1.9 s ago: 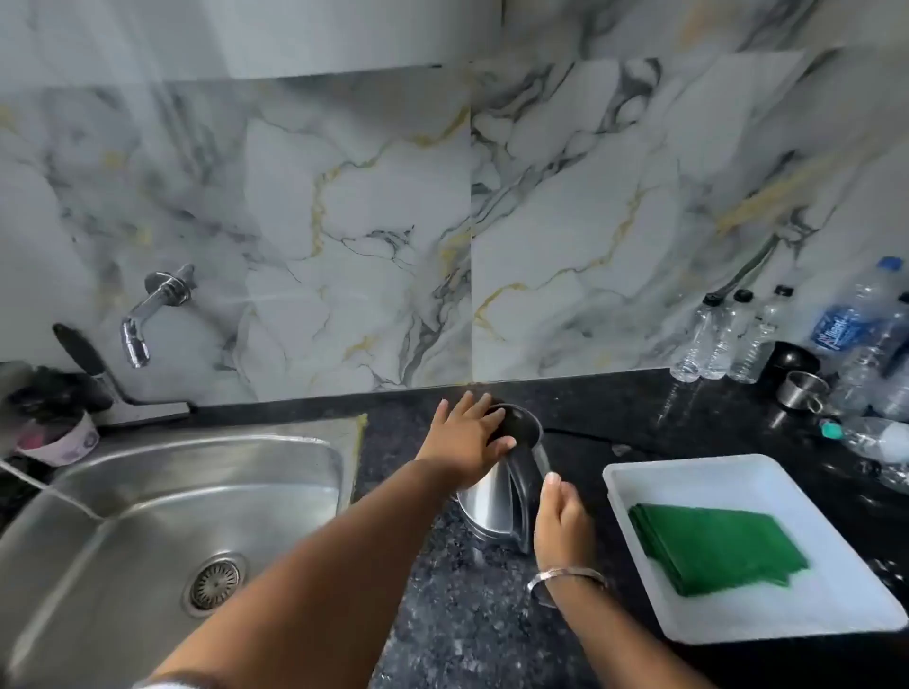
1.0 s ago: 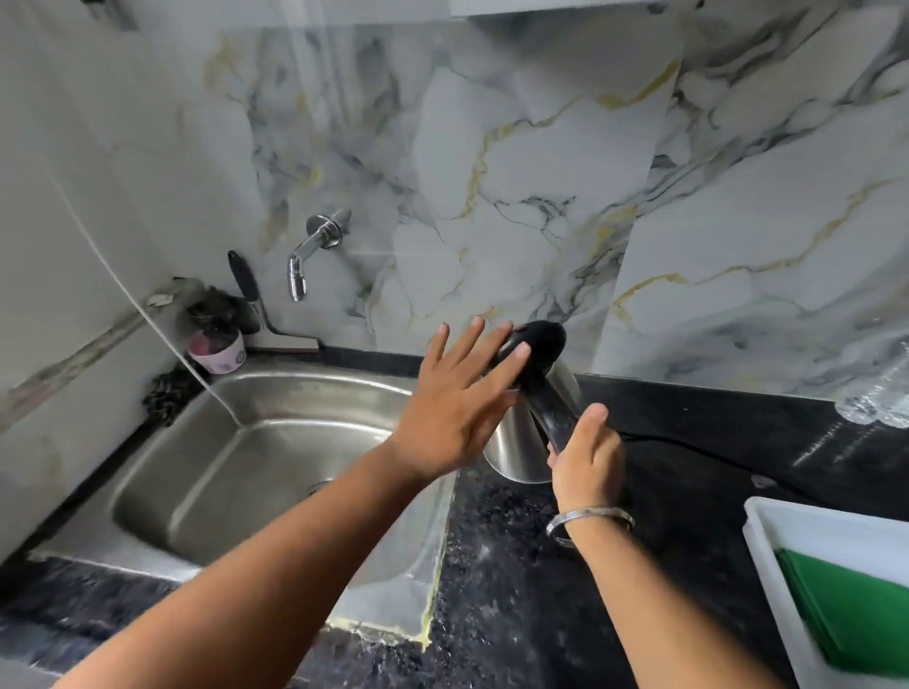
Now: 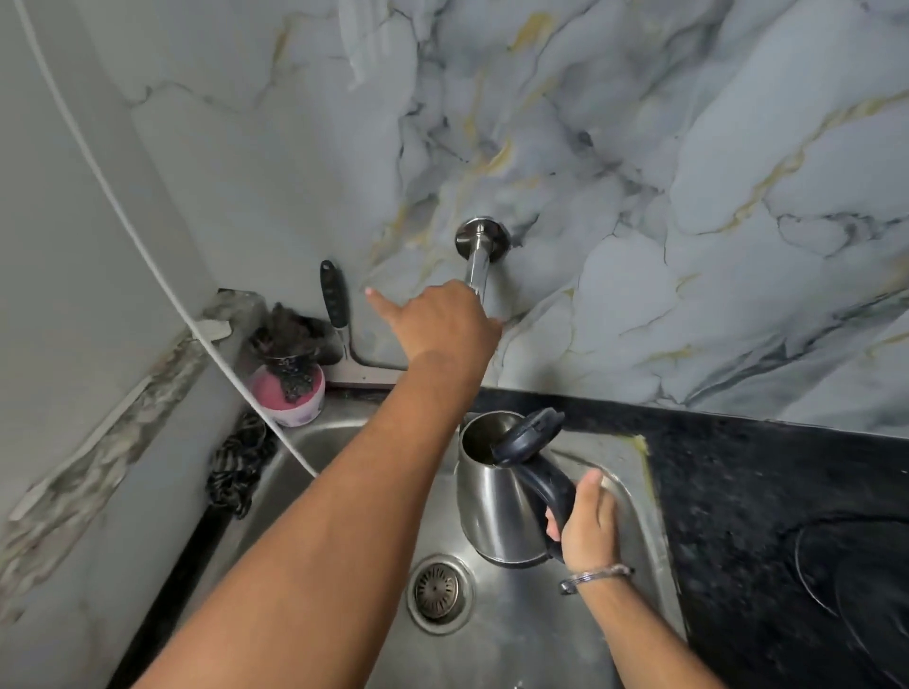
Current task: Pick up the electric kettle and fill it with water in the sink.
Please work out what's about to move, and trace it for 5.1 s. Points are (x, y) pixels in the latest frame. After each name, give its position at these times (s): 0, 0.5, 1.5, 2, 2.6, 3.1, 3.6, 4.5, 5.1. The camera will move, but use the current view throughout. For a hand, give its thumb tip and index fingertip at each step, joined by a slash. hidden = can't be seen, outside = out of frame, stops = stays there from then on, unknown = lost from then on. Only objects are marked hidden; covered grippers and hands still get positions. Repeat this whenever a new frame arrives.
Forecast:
steel electric kettle: (507, 490) (470, 485) (490, 488) (487, 494) (480, 499) stops
left hand: (493, 318)/(457, 327) (478, 340)/(474, 343) (430, 450)/(459, 464) (430, 452)/(456, 462) (419, 460)/(447, 464) (416, 461)/(444, 465) (421, 457)/(441, 469) (414, 459)/(442, 463) (412, 459)/(444, 459)
right hand: (590, 470)/(552, 518) (575, 447)/(535, 515) (600, 433)/(558, 501) (602, 443)/(552, 498) stops

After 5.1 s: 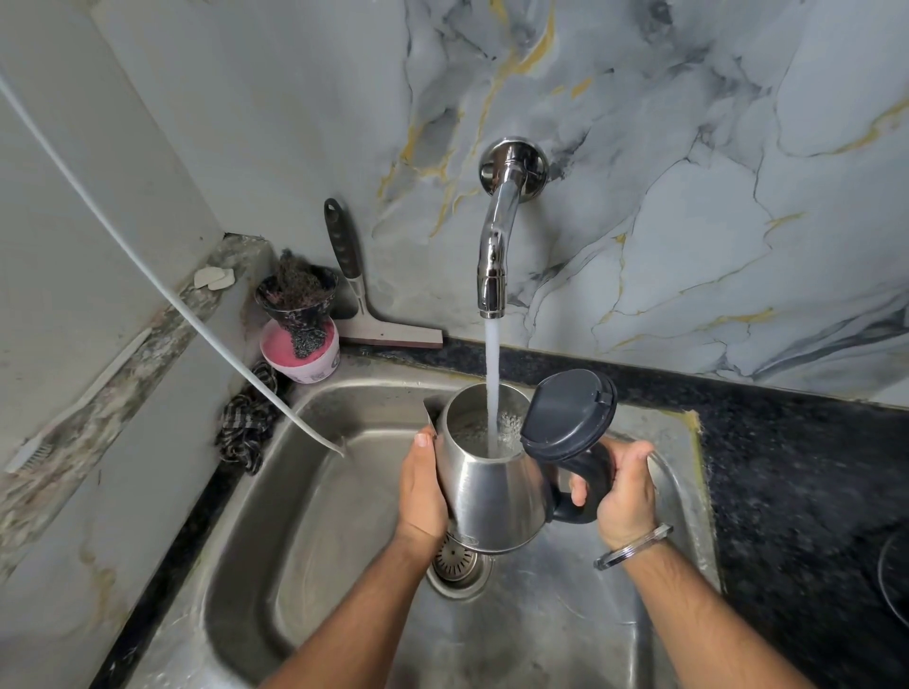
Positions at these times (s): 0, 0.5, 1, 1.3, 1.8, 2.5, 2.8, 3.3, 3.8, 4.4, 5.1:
steel electric kettle: (496, 475) (494, 473) (497, 472) (498, 471) (495, 469) (494, 471) (494, 470) (496, 466) (503, 451) (507, 460) (504, 473)
left hand: (424, 429)/(461, 428) (422, 426)/(459, 425) (425, 425)/(462, 426) (427, 423)/(461, 433) (421, 425)/(459, 427) (423, 426)/(459, 426) (420, 425)/(457, 428) (422, 417)/(459, 432) (459, 297)/(455, 277) (482, 289)/(502, 294) (524, 275)/(483, 286)
right hand: (644, 426)/(573, 483) (643, 426)/(569, 478) (646, 426)/(573, 477) (645, 420)/(574, 479) (644, 419)/(572, 476) (645, 426)/(571, 481) (647, 427)/(569, 479) (650, 427)/(572, 481) (659, 416)/(580, 476) (665, 433)/(579, 481) (673, 452)/(580, 498)

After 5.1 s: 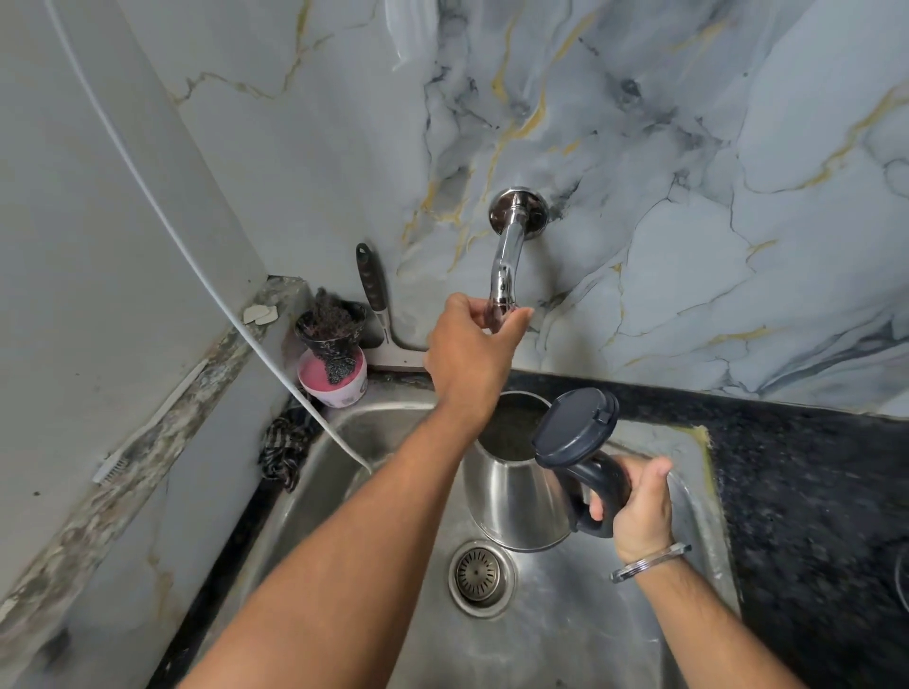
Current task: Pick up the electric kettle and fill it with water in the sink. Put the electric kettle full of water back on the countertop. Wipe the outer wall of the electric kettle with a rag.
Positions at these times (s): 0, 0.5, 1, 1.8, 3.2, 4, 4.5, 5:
steel electric kettle: (520, 477) (586, 582) outside outside outside outside outside outside
left hand: (531, 301)/(495, 312) (729, 526)/(707, 447) (706, 543)/(714, 540) outside outside outside outside outside
right hand: (669, 451)/(591, 501) (780, 550)/(663, 592) outside outside outside outside outside outside

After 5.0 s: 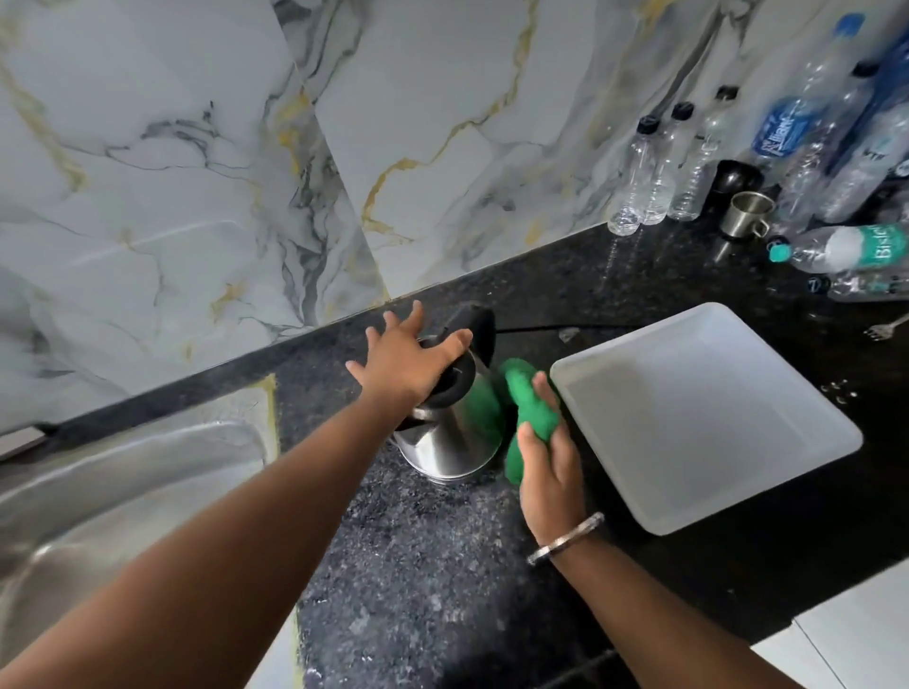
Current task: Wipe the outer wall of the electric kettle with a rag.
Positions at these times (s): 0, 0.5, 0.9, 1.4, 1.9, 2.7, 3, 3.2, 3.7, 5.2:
green rag: (528, 412) (513, 433) (500, 366) (506, 382) (508, 396) (471, 346) (523, 381) (513, 373) (513, 398) (511, 427)
left hand: (470, 329)/(421, 299) (464, 322)/(414, 300) (471, 322)/(464, 258) (460, 317)/(452, 273) (437, 308)/(419, 280) (448, 337)/(427, 292) (442, 337)/(378, 317) (464, 375)/(431, 284) (461, 427)/(438, 283) (445, 327)/(414, 298)
right hand: (517, 422)/(535, 373) (469, 467)/(510, 426) (496, 342)/(482, 335) (505, 363)/(493, 374) (499, 398)/(500, 385) (462, 339)/(453, 355) (536, 353)/(516, 358) (528, 353)/(504, 350) (504, 361)/(499, 380) (518, 392)/(503, 406)

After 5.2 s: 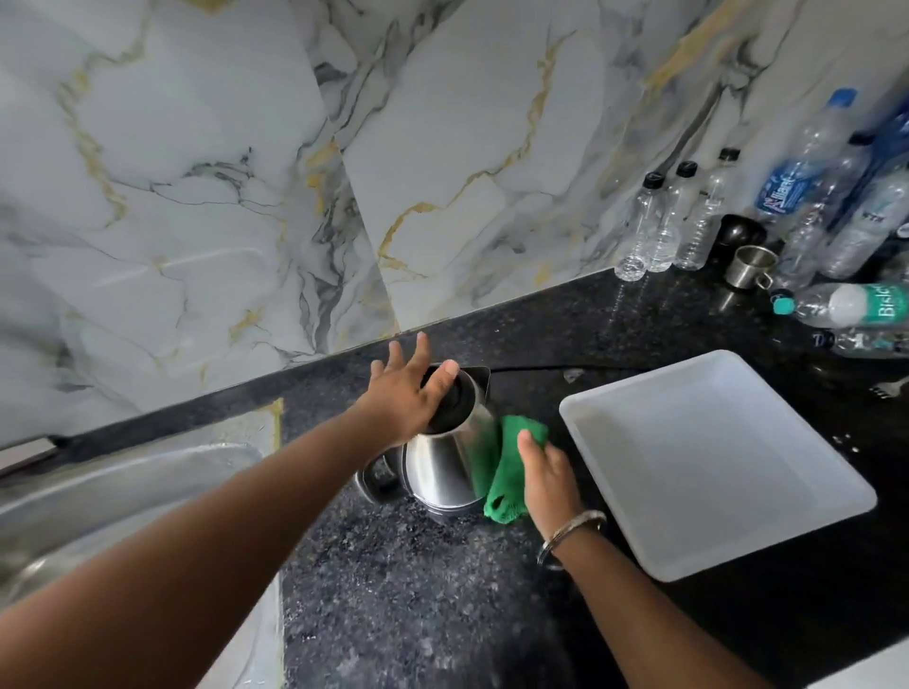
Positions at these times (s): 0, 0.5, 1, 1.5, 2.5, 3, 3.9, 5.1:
green rag: (513, 466) (484, 484) (504, 496) (486, 433) (492, 386) (441, 404) (479, 375) (650, 436)
left hand: (452, 364)/(423, 334) (431, 370)/(412, 328) (428, 367)/(418, 332) (423, 363)/(414, 332) (452, 434)/(393, 356) (454, 434)/(401, 359) (471, 445)/(424, 334) (590, 451)/(591, 454)
right hand: (520, 431)/(506, 444) (405, 542)/(431, 504) (519, 474)/(504, 457) (452, 517)/(458, 469) (471, 378)/(465, 375) (408, 373)/(437, 375) (466, 354)/(463, 376) (702, 361)/(679, 373)

